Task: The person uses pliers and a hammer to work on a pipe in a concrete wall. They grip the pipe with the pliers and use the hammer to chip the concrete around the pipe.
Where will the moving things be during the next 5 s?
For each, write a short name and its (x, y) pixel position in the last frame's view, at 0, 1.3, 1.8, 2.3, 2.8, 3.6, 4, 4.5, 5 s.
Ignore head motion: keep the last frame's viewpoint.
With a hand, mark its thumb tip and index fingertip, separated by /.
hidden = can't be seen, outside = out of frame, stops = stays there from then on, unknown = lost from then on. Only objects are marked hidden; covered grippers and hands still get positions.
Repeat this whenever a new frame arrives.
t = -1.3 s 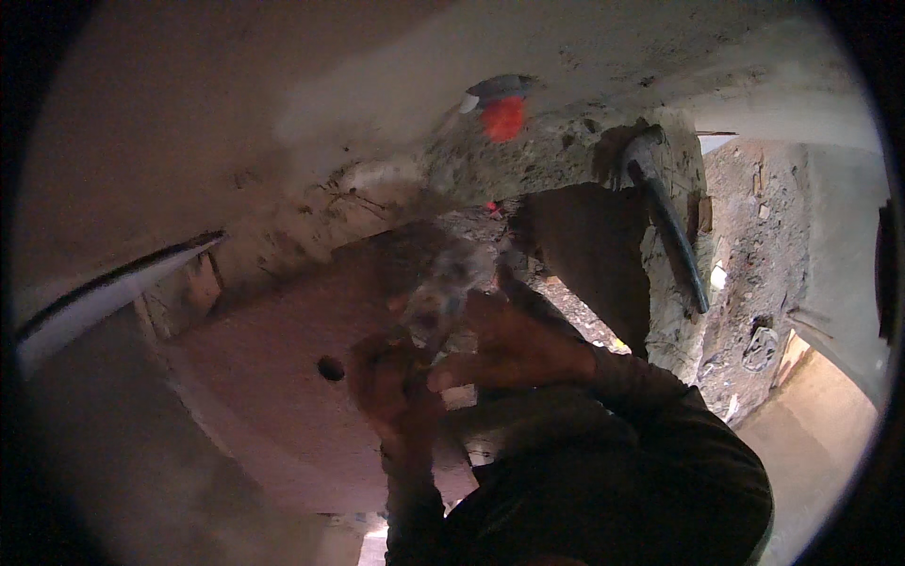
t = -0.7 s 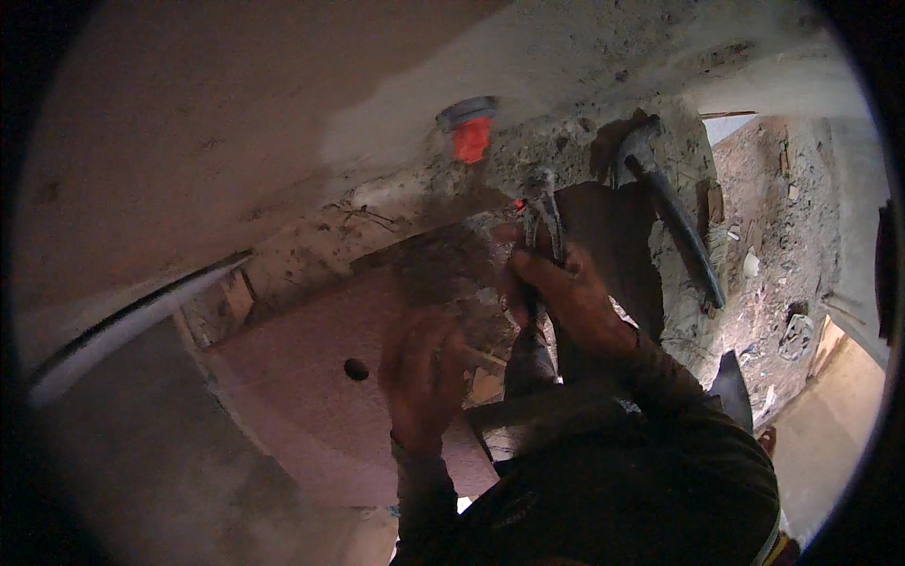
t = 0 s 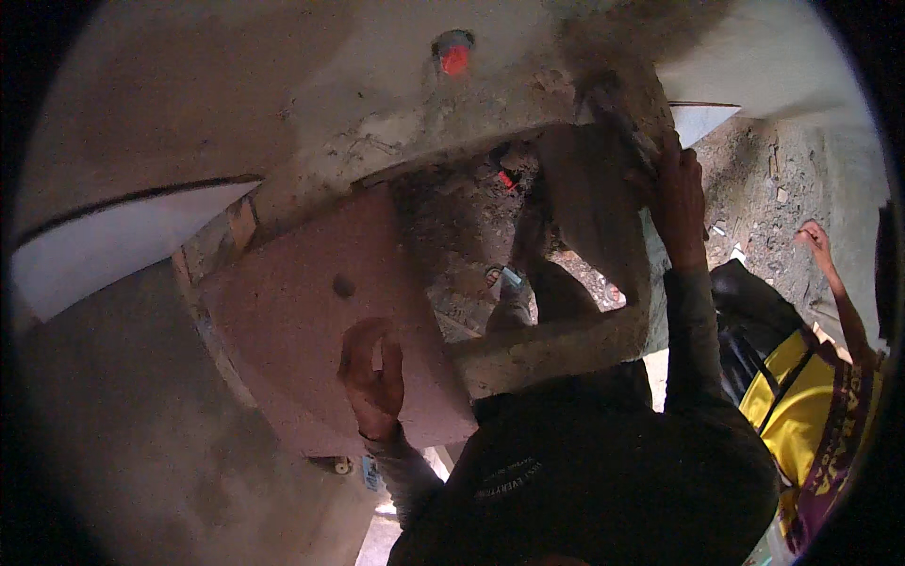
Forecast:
metal pliers with black and yellow handles: (629, 134) (435, 243) (410, 282) (389, 282) (349, 295) (318, 293) (308, 290) (306, 305) (306, 283)
left hand: (392, 338)/(386, 325) (400, 305)/(405, 282) (415, 329)/(420, 307) (356, 383)/(364, 364) (316, 407)/(305, 379) (229, 372)/(233, 337) (215, 363)/(221, 334) (246, 364)/(231, 355) (292, 369)/(224, 317)
right hand: (638, 171)/(665, 141) (424, 271)/(394, 226) (404, 280)/(389, 268) (411, 264)/(389, 268) (382, 266)/(351, 274) (365, 253)/(339, 270) (367, 245)/(335, 263) (331, 223)/(283, 243) (313, 215)/(268, 255)

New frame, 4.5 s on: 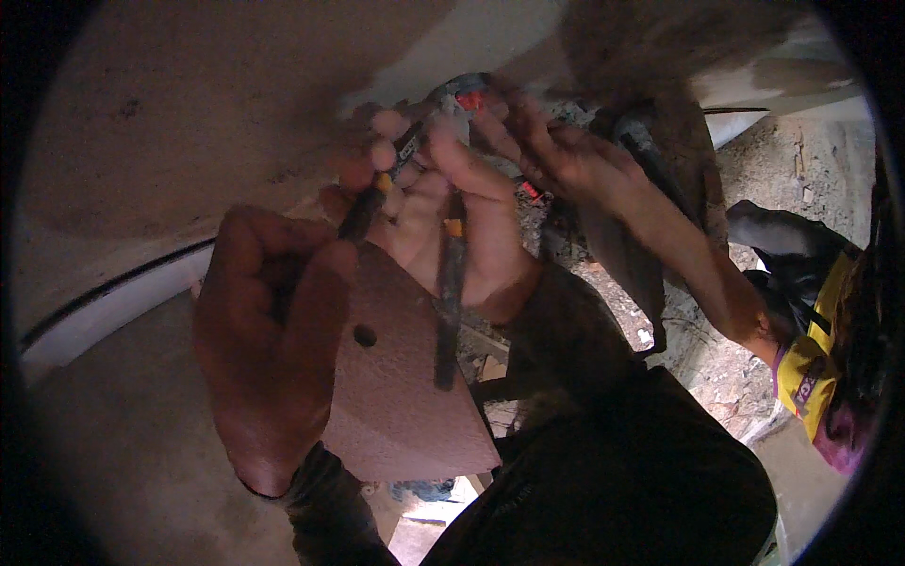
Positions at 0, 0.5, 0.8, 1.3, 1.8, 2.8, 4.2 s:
metal pliers with black and yellow handles: (420, 184) (415, 173) (394, 179) (379, 173) (388, 187) (369, 163) (367, 161)
left hand: (332, 250)/(311, 245) (368, 295)/(314, 198) (334, 266)/(290, 179) (341, 254)/(289, 170) (370, 286)/(328, 190) (312, 242)/(292, 162) (314, 235)/(295, 161)
right hand: (453, 110)/(399, 126) (438, 99)/(376, 142) (420, 96)/(367, 128) (418, 97)/(361, 122) (475, 87)/(389, 110) (396, 77)/(349, 116) (747, 100)/(758, 89)

